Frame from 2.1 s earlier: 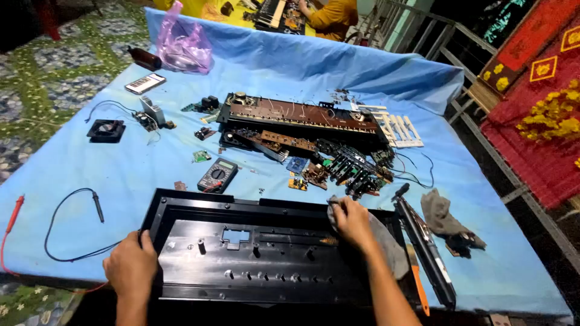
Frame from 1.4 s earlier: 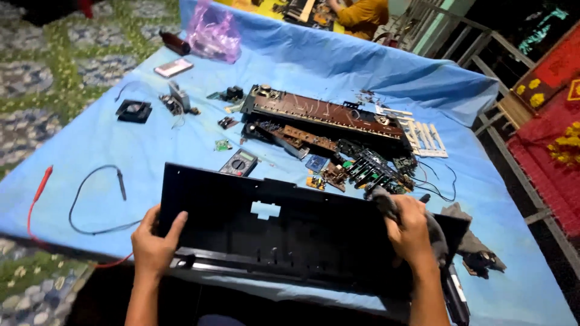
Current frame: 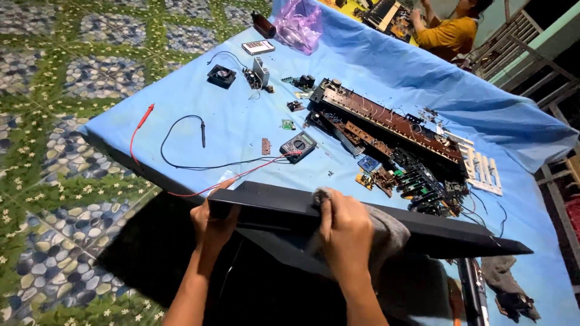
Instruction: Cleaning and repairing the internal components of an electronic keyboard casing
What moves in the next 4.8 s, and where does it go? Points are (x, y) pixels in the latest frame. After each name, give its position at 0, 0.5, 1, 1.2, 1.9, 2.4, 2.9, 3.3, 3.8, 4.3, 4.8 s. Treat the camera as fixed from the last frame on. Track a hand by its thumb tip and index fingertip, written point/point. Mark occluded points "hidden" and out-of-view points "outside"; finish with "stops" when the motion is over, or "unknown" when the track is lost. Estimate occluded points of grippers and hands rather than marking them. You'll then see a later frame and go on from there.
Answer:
black plastic keyboard casing: (313, 226) (331, 233) (394, 246) (375, 244) (387, 245) (386, 242) (384, 242) (382, 236) (383, 232) (390, 234) (368, 236)
grey cleaning cloth: (381, 231) (361, 214) (318, 254) (302, 250) (356, 227) (359, 223) (360, 223) (354, 217) (361, 213) (364, 219) (412, 262)
left hand: (236, 199)/(229, 180) (241, 212)/(244, 200) (234, 217)/(245, 205) (244, 215)/(247, 204) (251, 216)/(256, 203) (247, 216)/(255, 203) (252, 213)/(258, 203) (251, 211)/(255, 200) (248, 209)/(253, 203) (249, 239)/(258, 202) (265, 247)/(274, 217)
right hand: (325, 199)/(324, 191) (399, 171)/(397, 194) (323, 212)/(321, 199) (285, 211)/(291, 219) (285, 240)/(278, 200) (297, 226)/(279, 210) (294, 223)/(274, 209) (302, 233)/(268, 192) (289, 224)/(277, 207) (296, 230)/(286, 212) (484, 210)/(478, 200)

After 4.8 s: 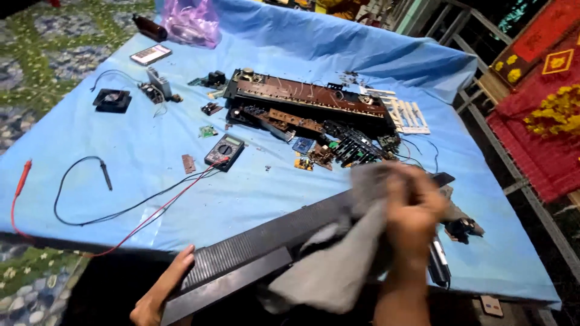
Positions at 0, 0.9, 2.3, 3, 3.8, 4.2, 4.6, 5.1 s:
black plastic keyboard casing: (299, 237) (272, 259) (347, 208) (314, 223) (297, 220) (296, 214) (309, 210) (311, 205)
grey cleaning cloth: (344, 249) (346, 244) (287, 223) (367, 226) (326, 205) (335, 198) (396, 164) (350, 180)
left hand: (186, 298)/(193, 256) (183, 302)/(197, 269) (187, 277)/(197, 251) (199, 265)/(206, 243) (228, 248)/(221, 225) (250, 214)/(250, 204) (250, 208)/(250, 213) (244, 207)/(247, 207)
right hand: (393, 176)/(386, 167) (269, 236)/(263, 228) (293, 256)/(274, 232) (388, 214)/(381, 198) (337, 202)/(329, 190) (344, 191)/(338, 173) (399, 175)/(397, 158) (348, 189)/(350, 170)

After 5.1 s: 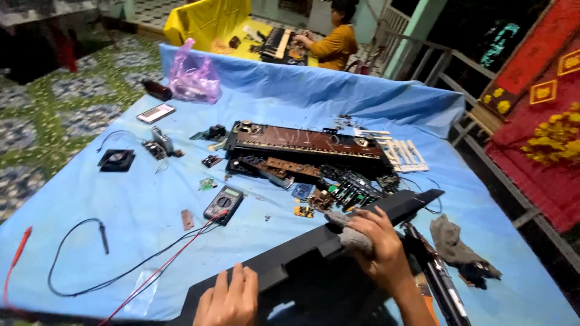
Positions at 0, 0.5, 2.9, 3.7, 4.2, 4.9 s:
black plastic keyboard casing: (313, 267) (303, 268) (325, 257) (292, 246) (292, 249) (297, 274)
grey cleaning cloth: (352, 235) (330, 248) (386, 207) (313, 224) (392, 203) (412, 239)
left hand: (242, 274)/(247, 272) (248, 284)/(246, 280) (242, 277)/(239, 268) (225, 238)/(226, 261) (218, 238)/(227, 259) (235, 272)/(238, 272)
right hand: (350, 245)/(350, 225) (316, 260)/(325, 246) (389, 215)/(388, 205) (298, 238)/(305, 222) (389, 212)/(386, 202) (400, 201)/(392, 201)

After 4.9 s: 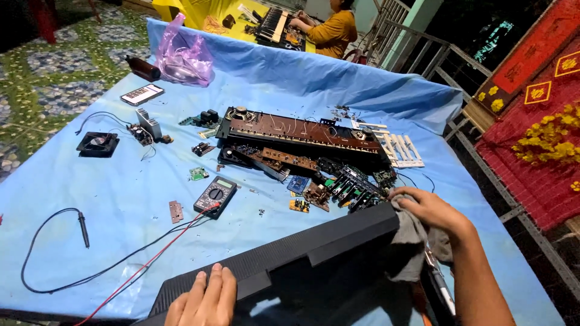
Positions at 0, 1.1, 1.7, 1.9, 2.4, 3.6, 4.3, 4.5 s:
black plastic keyboard casing: (290, 276) (273, 283) (277, 278) (279, 274) (278, 272) (277, 282) (282, 257) (277, 257)
grey cleaning cloth: (410, 240) (401, 280) (373, 282) (370, 275) (335, 280) (426, 270) (431, 254) (428, 249)
left hand: (224, 276)/(227, 276) outside/(221, 313) outside/(220, 311) (223, 323)/(223, 308) (224, 325)/(223, 304) outside/(212, 291) (217, 256)/(213, 237) (215, 241)/(209, 227)
right hand: (399, 200)/(390, 200) (390, 246)/(386, 244) (366, 255)/(362, 251) (360, 235)/(363, 246) (316, 239)/(313, 235) (432, 240)/(427, 241) (446, 216)/(441, 230) (440, 215)/(439, 233)

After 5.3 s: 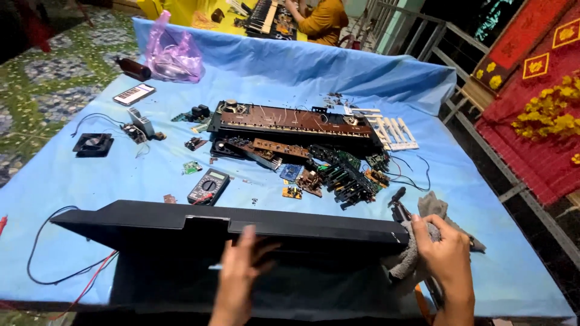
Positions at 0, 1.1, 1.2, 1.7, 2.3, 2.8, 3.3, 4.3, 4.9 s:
black plastic keyboard casing: (263, 249) (236, 260) (237, 261) (237, 264) (234, 259) (232, 259) (235, 256) (237, 251) (238, 256)
grey cleaning cloth: (410, 255) (381, 243) (386, 244) (388, 251) (348, 242) (345, 244) (380, 247) (306, 221) (279, 214)
left hand: (249, 232)/(255, 234) (294, 230)/(292, 251) (294, 230)/(305, 239) (299, 235)/(310, 247) (297, 229)/(304, 247) (298, 228)/(310, 229) (297, 229)/(313, 237) (298, 224)/(315, 229) (302, 227)/(320, 228)
right hand: (416, 218)/(418, 230) (347, 219)/(344, 224) (347, 215)/(350, 222) (337, 219)/(345, 227) (292, 207)/(302, 214) (272, 207)/(286, 218) (320, 224)/(310, 209) (325, 224)/(307, 217) (301, 211)/(281, 210)

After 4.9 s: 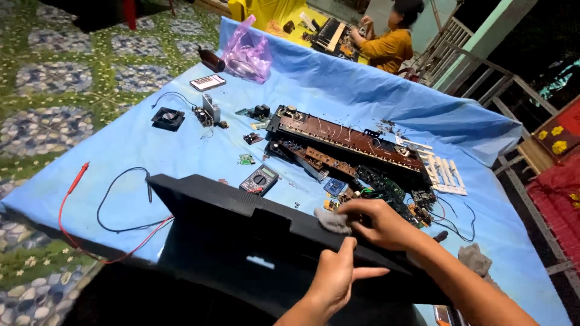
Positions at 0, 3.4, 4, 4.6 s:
black plastic keyboard casing: (285, 249) (260, 249) (286, 244) (301, 242)
grey cleaning cloth: (333, 220) (238, 186) (433, 266) (454, 266)
left hand: (354, 238)/(370, 243) (346, 252)/(342, 272) (352, 240)/(360, 250) (358, 231)/(362, 235)
right hand: (354, 223)/(335, 216) (240, 194)/(227, 179) (446, 265)/(441, 261) (452, 297)/(462, 264)

